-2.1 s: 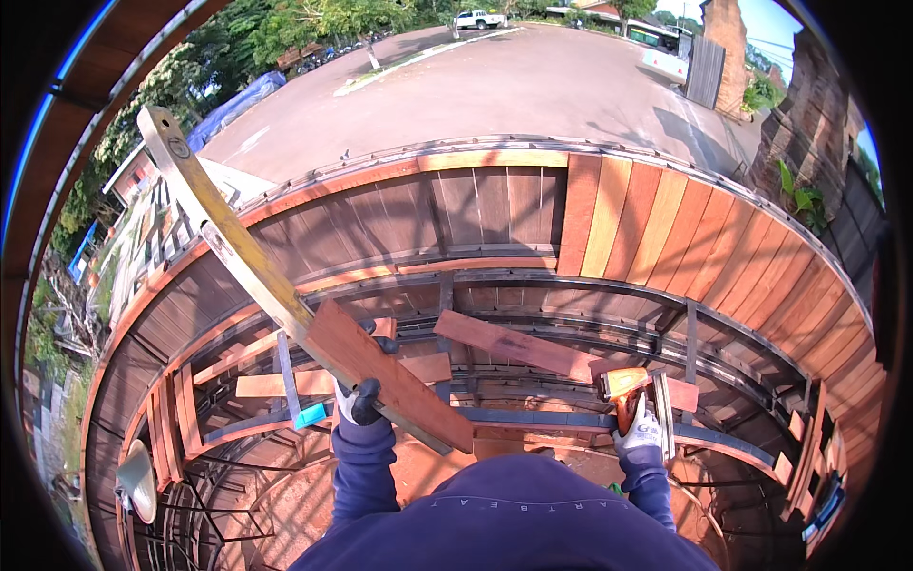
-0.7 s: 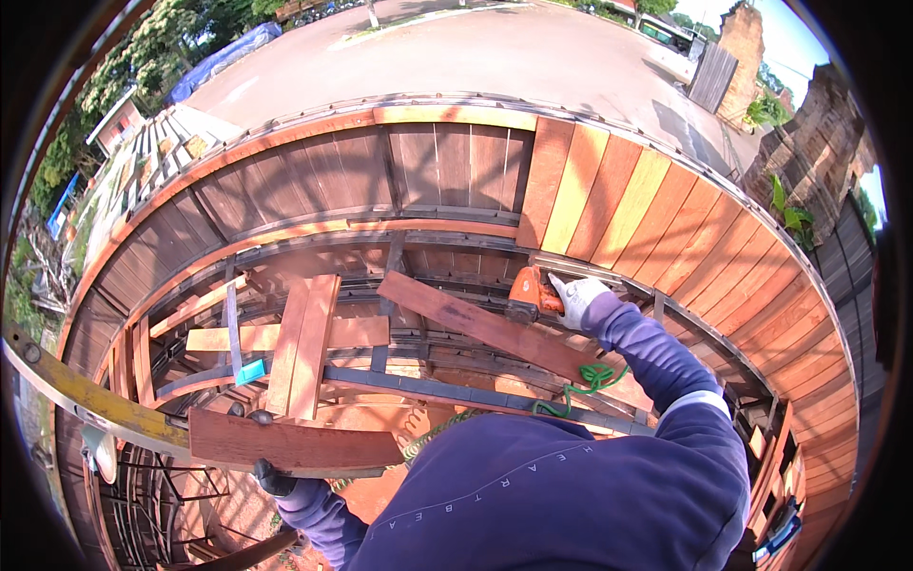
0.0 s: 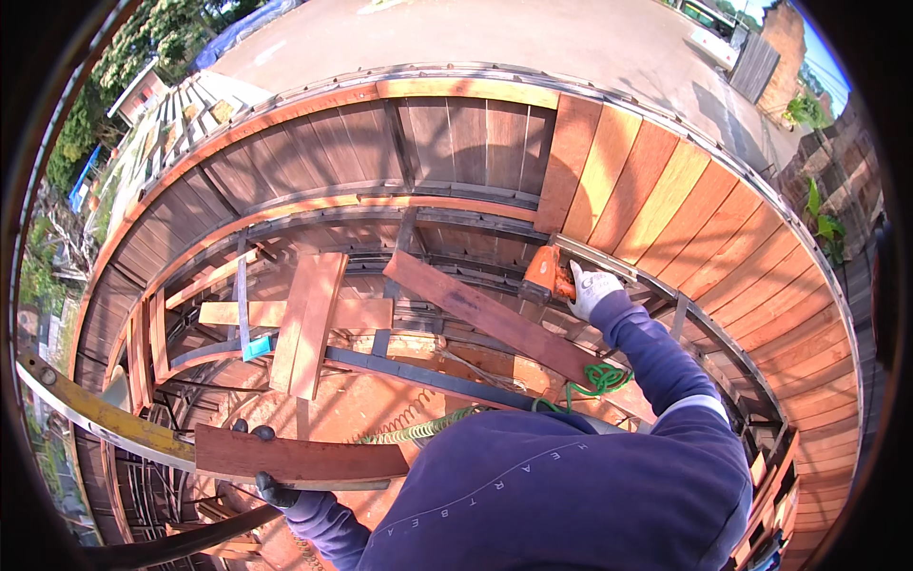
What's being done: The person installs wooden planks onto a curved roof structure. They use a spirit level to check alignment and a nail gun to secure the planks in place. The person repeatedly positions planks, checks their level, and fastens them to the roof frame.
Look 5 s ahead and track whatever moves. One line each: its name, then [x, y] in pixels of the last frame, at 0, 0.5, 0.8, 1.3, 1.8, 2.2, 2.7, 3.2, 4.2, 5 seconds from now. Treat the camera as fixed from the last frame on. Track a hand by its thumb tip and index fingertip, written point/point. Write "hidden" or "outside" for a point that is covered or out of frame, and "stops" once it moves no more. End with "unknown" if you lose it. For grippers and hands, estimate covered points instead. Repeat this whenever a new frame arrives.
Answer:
yellow spirit level: [143, 438] [139, 442] [141, 453] [144, 455] [153, 449] [156, 438] [142, 432] [163, 378] [195, 246] [245, 257]
short reddish wooden plank: [300, 458] [299, 461] [300, 467] [300, 470] [296, 464] [284, 462] [245, 463] [240, 441] [239, 292] [385, 335]
orange pneumatic nail gun: [552, 278] [539, 275] [535, 271] [548, 274] [551, 278] [509, 336] [508, 334] [509, 335] [488, 354] [488, 354]
left hand: [258, 474]/[242, 429] [261, 476]/[240, 433] [259, 485]/[239, 442] [260, 486]/[243, 443] [268, 476]/[245, 435] [267, 471]/[240, 436] [233, 470]/[214, 434] [224, 423]/[208, 406] [221, 287]/[223, 264] [246, 326]/[230, 305]
right hand: [572, 301]/[576, 262] [560, 298]/[563, 259] [556, 295]/[559, 257] [567, 296]/[572, 258] [563, 305]/[575, 259] [532, 367]/[535, 315] [513, 370]/[535, 320] [498, 368]/[531, 329] [272, 381]/[283, 327] [364, 395]/[369, 374]

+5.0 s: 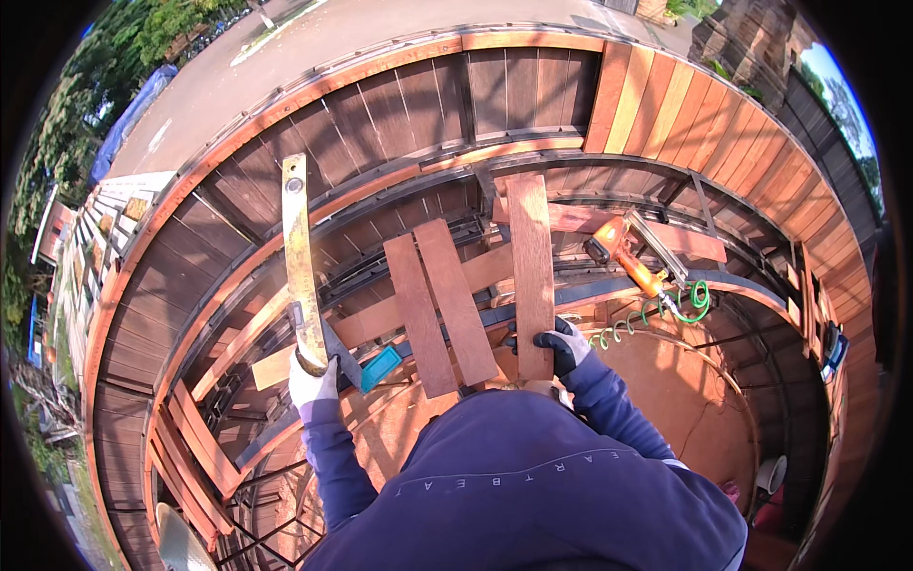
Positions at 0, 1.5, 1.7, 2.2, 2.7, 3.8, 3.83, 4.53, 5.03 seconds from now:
yellow spirit level: [301, 278] [465, 80] [465, 113] [460, 139] [460, 114] [426, 39] [427, 38] [492, 24] [515, 19]
short reddish wooden plank: [532, 274] [600, 198] [618, 201] [602, 206] [630, 187] [588, 91] [587, 93] [583, 89] [579, 89]
left hand: [335, 360]/[301, 346] [578, 200]/[547, 150] [590, 196]/[525, 133] [576, 234]/[518, 139] [586, 198]/[517, 120] [510, 118]/[482, 115] [512, 115]/[484, 112] [531, 101]/[514, 82] [542, 72]/[529, 63]
right hand: [539, 342]/[527, 324] [661, 258]/[648, 220] [663, 248]/[652, 213] [655, 199]/[636, 187] [682, 169]/[661, 158] [585, 57]/[575, 43] [586, 57]/[576, 43] [597, 55]/[579, 37] [601, 55]/[585, 40]

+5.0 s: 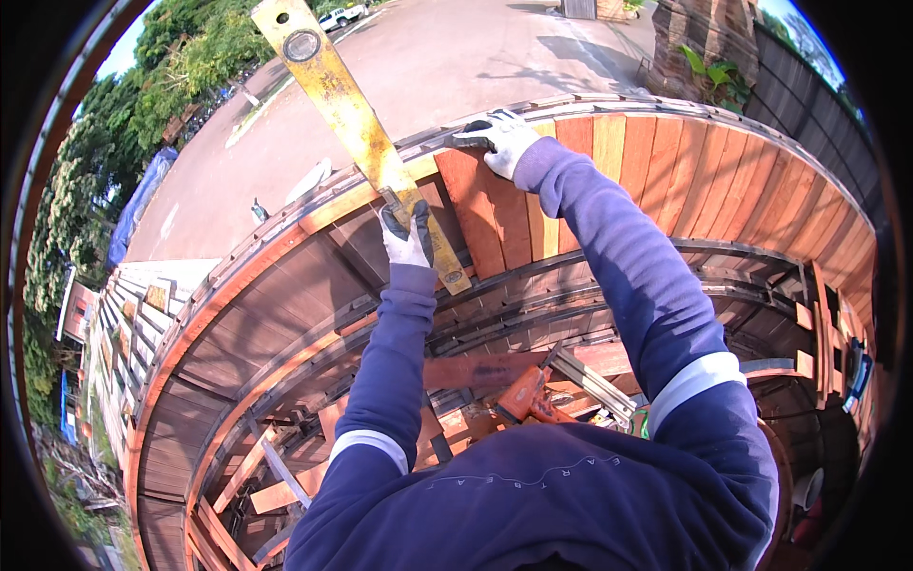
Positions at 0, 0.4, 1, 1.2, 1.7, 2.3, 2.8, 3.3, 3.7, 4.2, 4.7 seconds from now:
yellow spirit level: [371, 150] [402, 150] [408, 145] [409, 148] [415, 139] [417, 151] [417, 145] [413, 144] [411, 143] stops
left hand: [418, 208]/[403, 199] [433, 201]/[427, 197] [462, 227]/[453, 219] stops
right hand: [489, 151]/[465, 136] [490, 152]/[459, 140] [483, 160]/[459, 141] [479, 156]/[458, 139] [474, 157]/[462, 139] [471, 157]/[467, 137] [471, 157]/[466, 138] [475, 160]/[464, 136] [485, 158]/[470, 133] [475, 157]/[465, 141] [476, 157]/[467, 139]

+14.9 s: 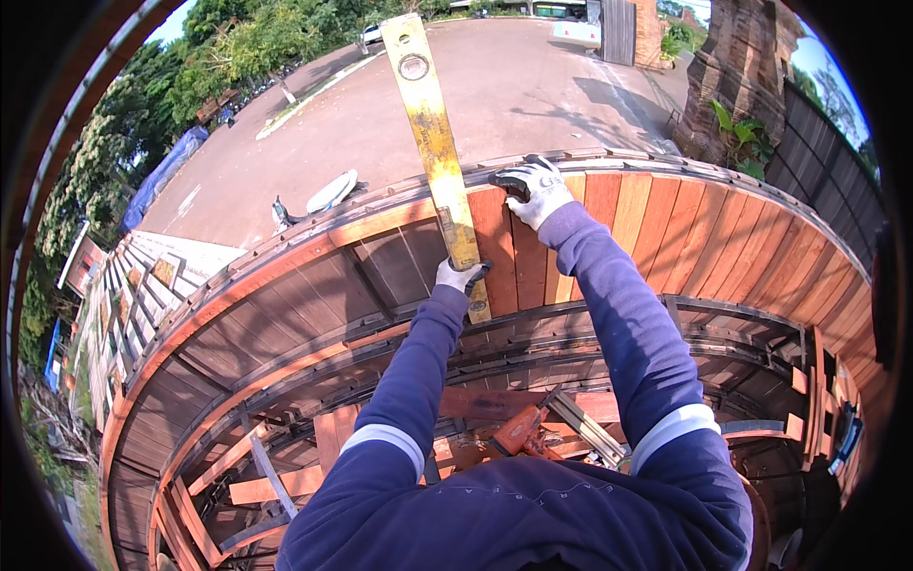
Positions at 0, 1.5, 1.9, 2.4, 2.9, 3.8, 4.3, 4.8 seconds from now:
yellow spirit level: [444, 173] [444, 174] [445, 171] [449, 171] [451, 170] [431, 175] [417, 180] [433, 176]
right hand: [512, 198]/[497, 180] [510, 196]/[499, 180] [497, 206]/[497, 180] [495, 206]/[495, 161] [496, 208]/[498, 160] [493, 213]/[496, 152] [555, 368]/[565, 313] [539, 474]/[561, 434]

